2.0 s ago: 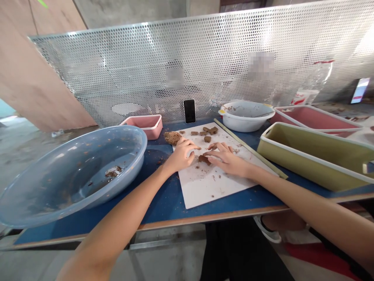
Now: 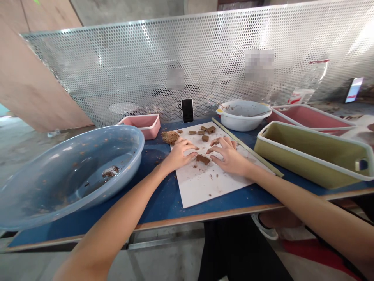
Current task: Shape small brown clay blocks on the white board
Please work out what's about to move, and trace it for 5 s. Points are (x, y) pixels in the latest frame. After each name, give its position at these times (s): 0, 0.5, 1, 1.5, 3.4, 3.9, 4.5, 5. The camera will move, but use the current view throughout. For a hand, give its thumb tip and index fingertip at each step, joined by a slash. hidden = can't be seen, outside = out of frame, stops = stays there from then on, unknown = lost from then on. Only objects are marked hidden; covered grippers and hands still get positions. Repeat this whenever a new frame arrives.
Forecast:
left hand: (198, 153)/(199, 151) (194, 148)/(197, 148) (192, 149)/(198, 148) (192, 149)/(198, 148) (191, 150)/(198, 150) (193, 151)/(199, 151) (193, 151)/(199, 151) (195, 153)/(201, 152)
right hand: (210, 156)/(207, 156) (201, 162)/(207, 160) (200, 160)/(208, 162) (200, 160)/(205, 161) (205, 146)/(213, 150) unknown

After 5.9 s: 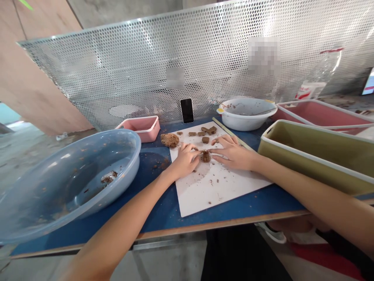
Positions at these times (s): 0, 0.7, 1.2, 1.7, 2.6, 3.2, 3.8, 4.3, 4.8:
right hand: (213, 157)/(208, 154) (213, 157)/(210, 155) (214, 156)/(211, 155) (214, 163)/(203, 158) (214, 164)/(201, 159) (213, 168)/(202, 164) (212, 169)/(202, 164) (214, 162)/(207, 160) (215, 161)/(209, 160)

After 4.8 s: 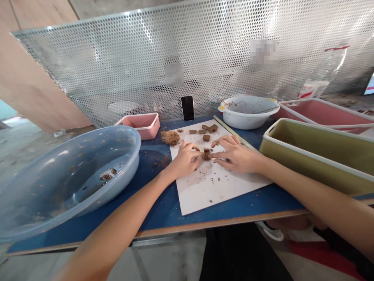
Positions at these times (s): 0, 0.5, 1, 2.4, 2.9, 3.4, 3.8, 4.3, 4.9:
left hand: (197, 156)/(203, 157) (198, 158)/(208, 158) (198, 157)/(206, 159) (193, 152)/(201, 151) (193, 152)/(201, 152) (201, 156)/(203, 148) (208, 161)/(207, 141) (210, 161)/(209, 140) (186, 150)/(192, 137)
right hand: (216, 160)/(210, 158) (215, 161)/(207, 157) (215, 161)/(207, 157) (204, 161)/(208, 151) (205, 159)/(207, 145) (288, 127)/(291, 130) (289, 125)/(284, 127) (288, 140)/(276, 140) (205, 161)/(207, 152)

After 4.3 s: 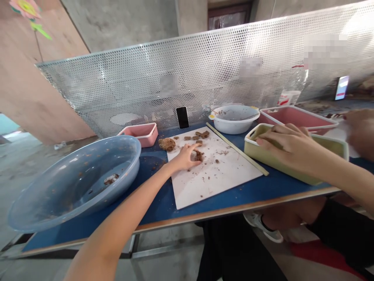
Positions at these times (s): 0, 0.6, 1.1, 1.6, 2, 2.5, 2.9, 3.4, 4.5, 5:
left hand: (203, 163)/(201, 145) (182, 155)/(186, 143) (185, 156)/(191, 147) (185, 156)/(191, 149) (186, 156)/(192, 150) (185, 157)/(191, 150) (186, 156)/(192, 149) (185, 156)/(192, 150) stops
right hand: (258, 141)/(254, 142) (198, 164)/(201, 156) (197, 163)/(202, 156) (199, 163)/(202, 156) (200, 164)/(202, 155) (200, 163)/(200, 156) (200, 163)/(202, 158) (200, 163)/(199, 157) (202, 159)/(197, 152) (201, 158)/(195, 152)

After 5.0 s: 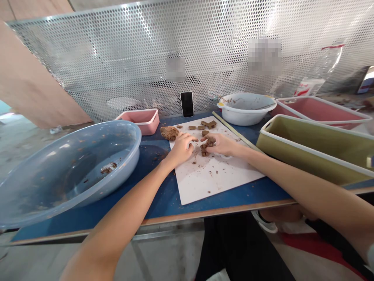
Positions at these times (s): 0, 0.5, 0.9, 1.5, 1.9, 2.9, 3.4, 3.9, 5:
left hand: (190, 144)/(198, 142) (190, 144)/(197, 142) (188, 143)/(196, 140) (185, 141)/(192, 138) (184, 142)/(192, 139) (206, 154)/(205, 149) (196, 144)/(200, 144) (192, 144)/(199, 143) (193, 146)/(201, 144)
right hand: (207, 150)/(200, 143) (206, 152)/(199, 143) (205, 152)/(198, 142) (208, 149)/(197, 144) (208, 153)/(198, 151) (221, 150)/(207, 153) (263, 121)/(260, 120) unknown

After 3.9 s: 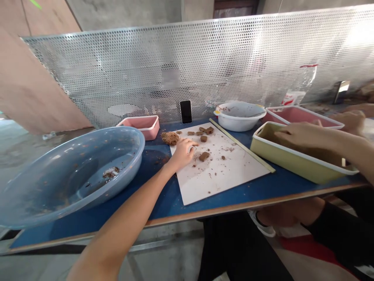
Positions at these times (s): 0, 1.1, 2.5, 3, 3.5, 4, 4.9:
left hand: (192, 148)/(198, 147) (193, 150)/(200, 148) (201, 160)/(206, 150) stops

